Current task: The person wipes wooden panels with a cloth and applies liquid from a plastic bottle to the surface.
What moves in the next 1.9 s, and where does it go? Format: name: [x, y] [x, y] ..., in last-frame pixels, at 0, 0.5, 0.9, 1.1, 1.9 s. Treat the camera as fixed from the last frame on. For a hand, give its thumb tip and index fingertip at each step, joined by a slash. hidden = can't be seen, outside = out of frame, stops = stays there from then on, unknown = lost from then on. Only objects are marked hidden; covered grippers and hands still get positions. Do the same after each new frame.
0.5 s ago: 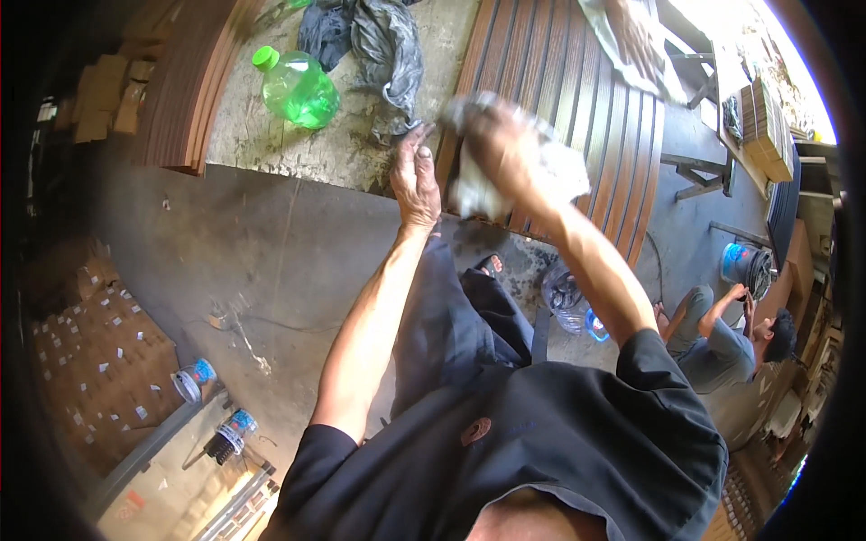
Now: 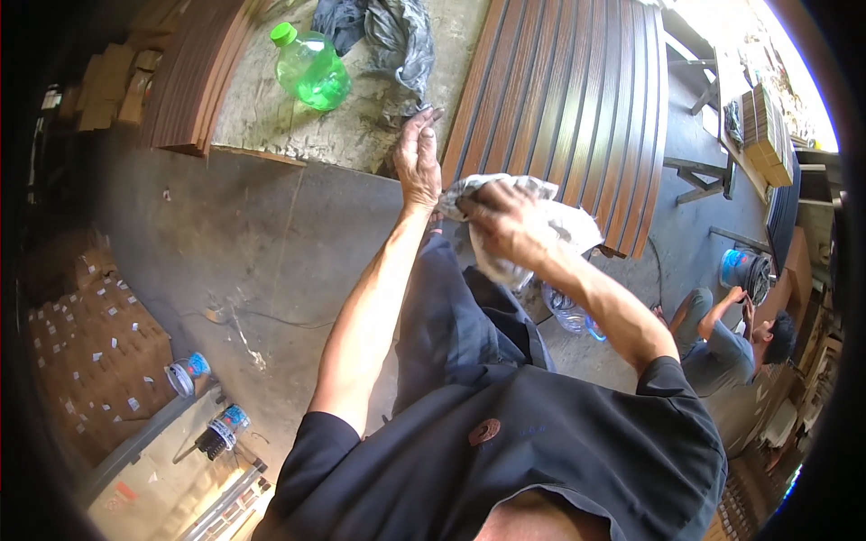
white wiping cloth: [521, 226] [589, 197] [615, 207] [615, 187] [638, 226]
left hand: [432, 125]/[435, 109] [477, 138]/[469, 109] [468, 140]/[461, 111] [457, 140]/[450, 113] [458, 150]/[452, 120]
right hand: [485, 205]/[473, 192] [562, 173]/[557, 148] [601, 179]/[603, 157] [609, 156]/[613, 138] [630, 180]/[638, 156]

